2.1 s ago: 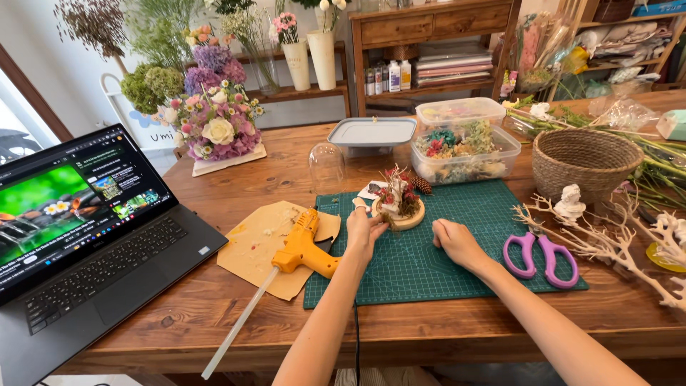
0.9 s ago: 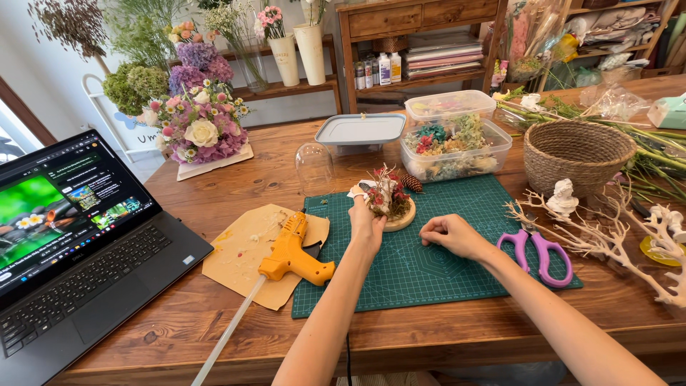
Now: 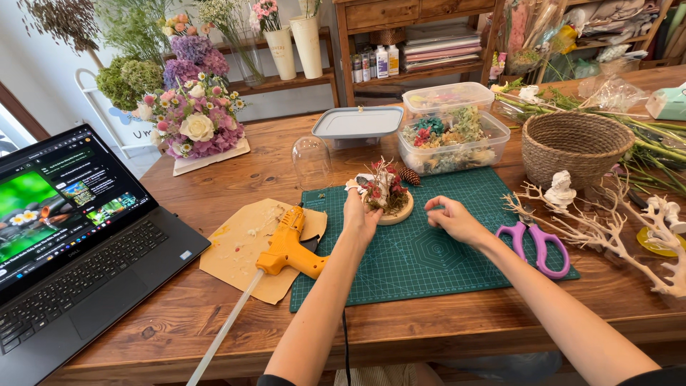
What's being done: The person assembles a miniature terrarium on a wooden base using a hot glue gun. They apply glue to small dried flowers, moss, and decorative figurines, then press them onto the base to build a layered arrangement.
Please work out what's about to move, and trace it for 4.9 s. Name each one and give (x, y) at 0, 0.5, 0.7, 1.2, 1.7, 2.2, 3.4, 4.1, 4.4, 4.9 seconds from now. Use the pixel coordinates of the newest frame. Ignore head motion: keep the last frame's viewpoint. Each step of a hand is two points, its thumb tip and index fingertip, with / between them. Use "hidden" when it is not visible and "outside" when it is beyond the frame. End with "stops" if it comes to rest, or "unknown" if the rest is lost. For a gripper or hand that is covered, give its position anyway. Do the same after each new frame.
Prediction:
orange hot glue gun: (283, 246) (283, 246) (283, 246) (283, 246) (283, 246) (283, 246) (290, 247) (345, 249) (353, 249) (354, 242)
small tuft of dried moss: hidden hidden hidden hidden hidden hidden (278, 206) (304, 206) (304, 207) (311, 199)
left hand: (354, 184)/(361, 195) (353, 187)/(359, 196) (349, 185)/(356, 195) (345, 188)/(354, 197) (344, 194)/(354, 202) (321, 184)/(334, 191) (234, 184)/(247, 193) (256, 182)/(270, 193) (259, 182)/(271, 193) (264, 176)/(277, 188)
right hand: (431, 216)/(425, 209) (425, 221)/(417, 216) (428, 211)/(417, 204) (401, 214)/(407, 203) (376, 220)/(375, 215) (378, 214)/(375, 209) (301, 282)/(307, 244) (351, 286)/(365, 253) (350, 284)/(373, 254) (355, 275)/(374, 252)

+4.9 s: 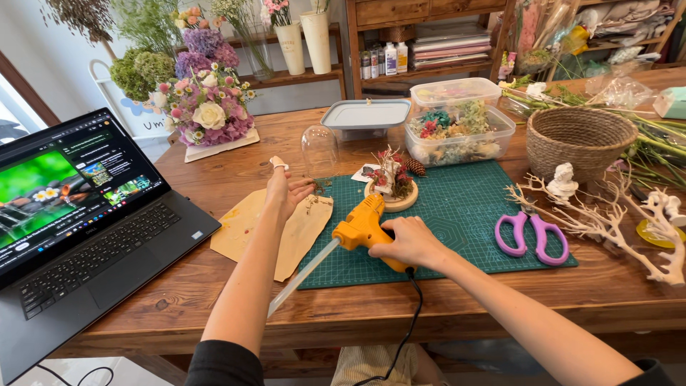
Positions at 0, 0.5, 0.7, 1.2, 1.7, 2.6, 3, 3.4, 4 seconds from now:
orange hot glue gun: (362, 225) (363, 224) (363, 224) (367, 225) (358, 231) (295, 216) (289, 229) stops
small tuft of dried moss: (322, 186) (323, 181) (322, 181) (325, 178) (324, 179) (320, 160) (371, 195) (388, 198) hidden
left hand: (278, 161)/(289, 174) (282, 155)/(292, 168) (280, 153)/(291, 167) (282, 150)/(293, 165) (281, 148)/(293, 164) (273, 138)/(289, 150) (329, 172)/(341, 180) (351, 184)/(363, 191) (352, 185)/(356, 188)
right hand: (364, 254)/(382, 235) (377, 251)/(388, 246) (375, 250)/(383, 238) (380, 251)/(389, 248) (366, 260)/(378, 246) (284, 241)/(305, 228) (384, 192)/(384, 189) (391, 207)/(395, 193) (396, 203)/(397, 200)

